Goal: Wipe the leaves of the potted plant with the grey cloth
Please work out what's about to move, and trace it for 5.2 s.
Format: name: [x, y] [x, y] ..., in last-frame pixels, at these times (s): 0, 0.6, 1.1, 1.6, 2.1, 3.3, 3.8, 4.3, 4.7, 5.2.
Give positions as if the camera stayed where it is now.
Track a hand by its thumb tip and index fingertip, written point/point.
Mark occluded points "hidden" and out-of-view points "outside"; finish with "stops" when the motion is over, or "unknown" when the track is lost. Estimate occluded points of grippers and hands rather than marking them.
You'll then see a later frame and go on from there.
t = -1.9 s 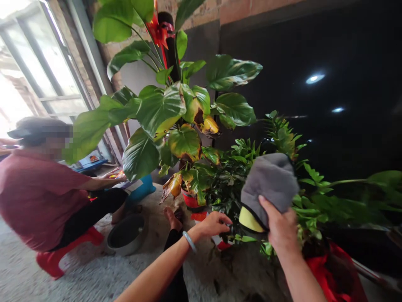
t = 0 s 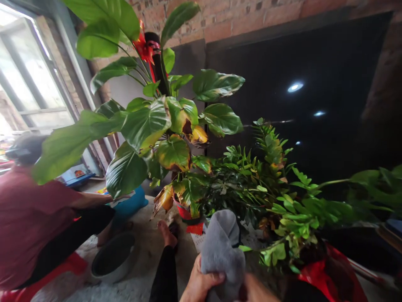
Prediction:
grey and yellow cloth: [223, 253] [208, 225] [218, 232] [207, 230] [220, 235] [194, 219] [195, 227] [203, 234] [222, 235] [232, 237]
left hand: [223, 274]/[218, 251] [206, 232]/[203, 213] [215, 239]/[216, 220] [208, 232]/[205, 222] [221, 239]/[222, 224] [193, 222]/[193, 215] [195, 223]/[195, 220] [199, 225]/[199, 223] [218, 231]/[221, 222] [230, 234]/[231, 224]
right hand: [227, 292]/[227, 275] [254, 223]/[250, 217] [254, 227]/[248, 230] [237, 217]/[231, 227] [238, 227]/[239, 238] [242, 227]/[243, 235] [243, 225]/[242, 233] [244, 226]/[244, 234] [250, 225]/[248, 230] [255, 228]/[256, 225]

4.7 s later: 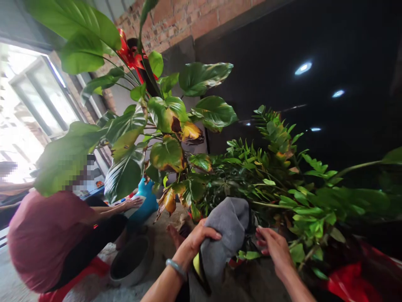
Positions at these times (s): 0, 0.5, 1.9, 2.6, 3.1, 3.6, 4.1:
grey and yellow cloth: [224, 237] [234, 238] [220, 224] [196, 254] [211, 220] [215, 199] [214, 194]
left hand: [219, 232]/[223, 222] [231, 235]/[233, 224] [218, 230]/[219, 219] [189, 251]/[195, 235] [205, 228]/[209, 215] [216, 209]/[214, 198] [215, 204]/[212, 195]
right hand: [255, 225]/[255, 230] [261, 227]/[264, 224] [257, 231]/[262, 236] [236, 223]/[239, 226] [229, 232]/[233, 239] [240, 233]/[244, 240] [241, 233]/[246, 241]

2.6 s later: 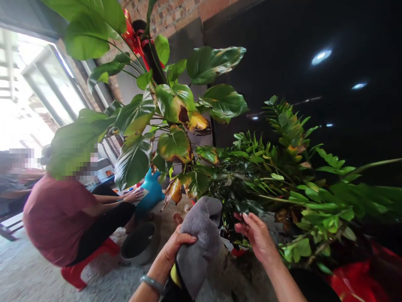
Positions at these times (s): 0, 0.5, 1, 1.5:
grey and yellow cloth: [200, 242] [216, 210] [220, 190] [220, 185]
left hand: [195, 238]/[200, 224] [210, 218]/[214, 206] [221, 200]/[220, 190] [221, 195]/[217, 187]
right hand: [242, 215]/[244, 217] [234, 223]/[237, 230] [245, 224]/[249, 231] [246, 224]/[250, 232]

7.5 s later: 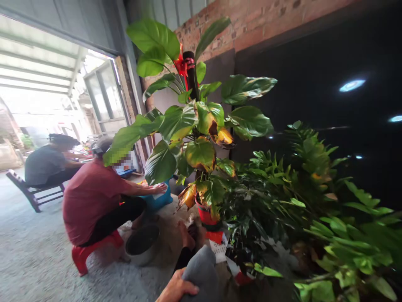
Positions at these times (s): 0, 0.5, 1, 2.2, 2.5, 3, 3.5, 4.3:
grey and yellow cloth: [201, 273] [204, 277] [209, 275] [233, 233] [236, 231] [233, 234] [228, 232] [222, 211]
left hand: [192, 291]/[199, 279] [200, 284]/[205, 275] [206, 280]/[208, 271] [229, 228]/[233, 216] [235, 231]/[236, 220] [231, 233]/[232, 221] [227, 227]/[229, 221] [220, 213]/[220, 204]

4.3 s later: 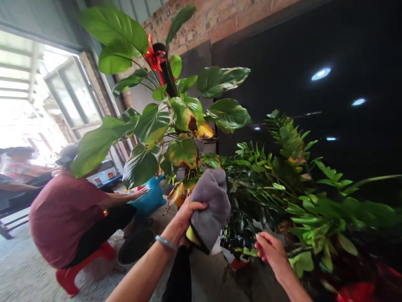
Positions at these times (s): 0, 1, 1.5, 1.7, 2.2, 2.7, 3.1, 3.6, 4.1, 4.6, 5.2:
grey and yellow cloth: [209, 207] [234, 236] [218, 231] [221, 203] [221, 202] [224, 194] [230, 193] [225, 197] [229, 211] [218, 237] [211, 205]
left hand: [207, 210]/[207, 201] [228, 249]/[228, 233] [213, 234]/[214, 221] [219, 212]/[219, 201] [219, 209]/[220, 199] [225, 208]/[222, 197] [227, 206]/[226, 191] [222, 207]/[220, 193] [217, 218]/[223, 203] [212, 243]/[218, 227] [208, 212]/[207, 199]
right hand: [254, 234]/[255, 243] [258, 233]/[259, 240] [266, 215]/[269, 221] [258, 221]/[259, 229] [250, 229]/[254, 240] [252, 231]/[256, 242] [254, 231]/[256, 242] [253, 231]/[256, 241] [253, 232]/[255, 240] [255, 232]/[255, 238] [254, 231]/[257, 240]

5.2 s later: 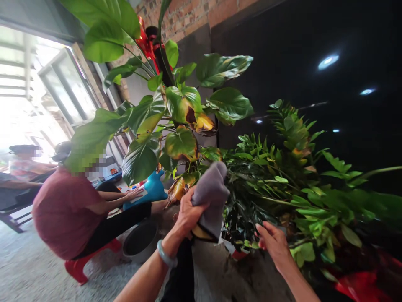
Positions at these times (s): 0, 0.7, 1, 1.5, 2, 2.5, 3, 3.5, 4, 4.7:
grey and yellow cloth: [210, 199] [231, 203] [248, 194] [244, 201] [245, 213] [231, 217] [211, 215] [204, 224] [215, 246] [213, 213]
left hand: [208, 206]/[207, 193] [229, 217]/[230, 201] [240, 204]/[240, 187] [238, 208]/[238, 191] [236, 219]/[240, 202] [224, 227]/[228, 210] [208, 219]/[208, 206] [201, 227]/[204, 213] [208, 251]/[216, 233] [212, 215]/[209, 204]
right hand: [255, 224]/[258, 232] [255, 224]/[258, 233] [257, 224]/[259, 234] [258, 226]/[261, 237] [260, 226]/[263, 236] [259, 228]/[262, 238] [258, 228]/[263, 238] [259, 228]/[263, 239] [260, 227]/[262, 235] [258, 227]/[261, 236]

